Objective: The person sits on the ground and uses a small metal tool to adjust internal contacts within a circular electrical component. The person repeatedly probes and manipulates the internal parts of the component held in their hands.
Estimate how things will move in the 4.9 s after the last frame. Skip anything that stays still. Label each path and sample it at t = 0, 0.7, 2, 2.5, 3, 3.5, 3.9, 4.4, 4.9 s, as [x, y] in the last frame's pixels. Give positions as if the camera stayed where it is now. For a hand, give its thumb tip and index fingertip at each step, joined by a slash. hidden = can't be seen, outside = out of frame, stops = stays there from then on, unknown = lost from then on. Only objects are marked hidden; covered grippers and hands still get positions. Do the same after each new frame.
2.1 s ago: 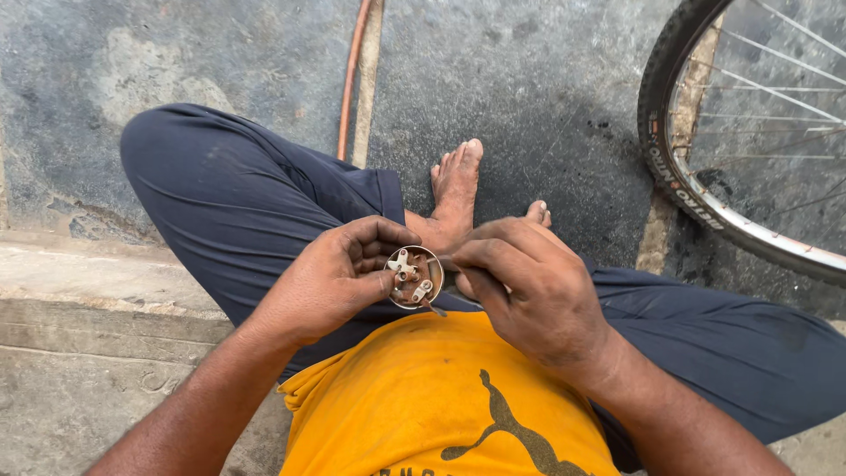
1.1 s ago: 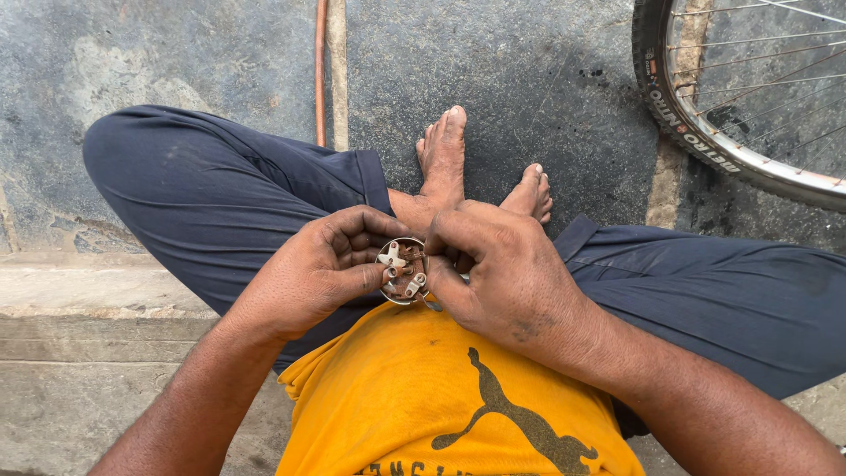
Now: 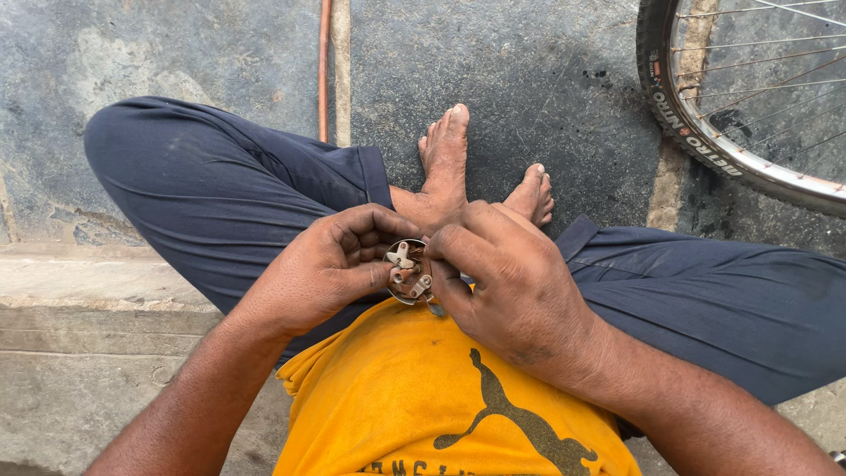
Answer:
round metal bell-like component: [411, 271] [414, 270] [422, 287] [424, 290] [425, 296] [424, 289] [422, 255] [415, 263] [416, 271]
small thin metal tool: [424, 259] [428, 264] [438, 281] [440, 285] [441, 276] [455, 270] [447, 244] [441, 243] [434, 249]
left hand: [399, 270]/[413, 238] [402, 269]/[415, 237] [414, 279]/[428, 255] [419, 284]/[435, 258] [415, 291]/[434, 261] [413, 288]/[427, 255] [419, 257]/[416, 226] [404, 258]/[412, 231] [403, 270]/[415, 240]
right hand: [429, 267]/[434, 253] [438, 278]/[447, 264] [451, 299]/[453, 285] [451, 301]/[454, 283] [448, 287]/[457, 276] [471, 273]/[473, 265] [463, 245]/[471, 244] [459, 244]/[466, 241] [444, 263]/[458, 255]

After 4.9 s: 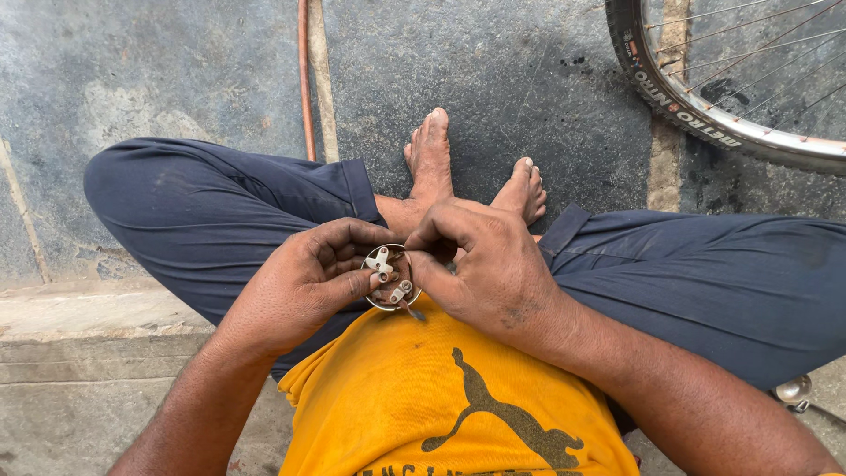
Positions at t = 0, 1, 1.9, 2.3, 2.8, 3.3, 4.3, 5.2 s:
round metal bell-like component: [391, 276] [399, 278] [400, 265] [392, 251] [390, 266] [398, 267] [405, 272] [415, 277]
small thin metal tool: [400, 253] [408, 254] [421, 255] [415, 238] [405, 253] [422, 253] [430, 264] [428, 269]
left hand: [377, 276]/[389, 246] [386, 277]/[400, 247] [390, 271]/[387, 240] [375, 258]/[376, 229] [377, 265]/[384, 236] [387, 264]/[393, 236] [387, 262]/[404, 242] [399, 268]/[410, 245]
right hand: [412, 265]/[425, 257] [421, 266]/[433, 256] [435, 258]/[448, 251] [427, 246]/[443, 239] [418, 259]/[433, 250] [432, 262]/[443, 255] [434, 280]/[441, 268] [432, 288]/[439, 273]

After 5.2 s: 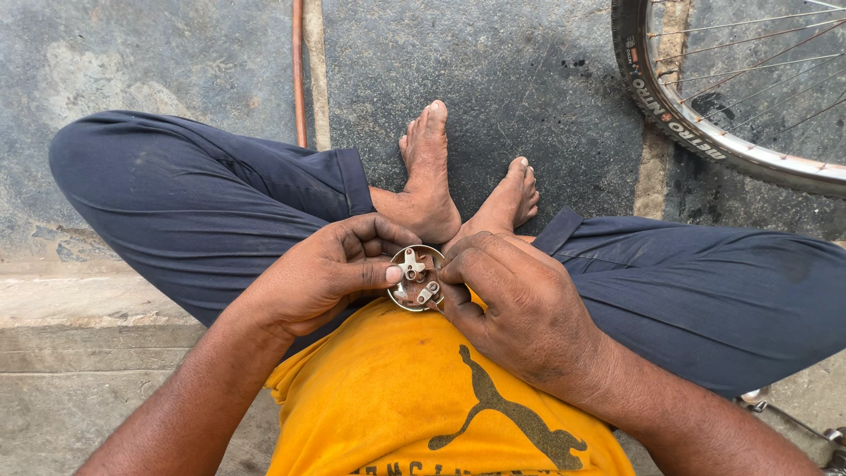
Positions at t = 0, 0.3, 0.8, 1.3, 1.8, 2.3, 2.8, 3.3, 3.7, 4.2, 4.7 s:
right hand: [439, 291]/[449, 277] [449, 293]/[457, 282] [437, 298]/[451, 280] [435, 298]/[448, 281] [446, 294]/[459, 279] [439, 295]/[451, 277] [441, 285]/[453, 270] [448, 292]/[458, 275] [458, 288]/[464, 274] [451, 286]/[461, 273] [445, 279]/[456, 268]

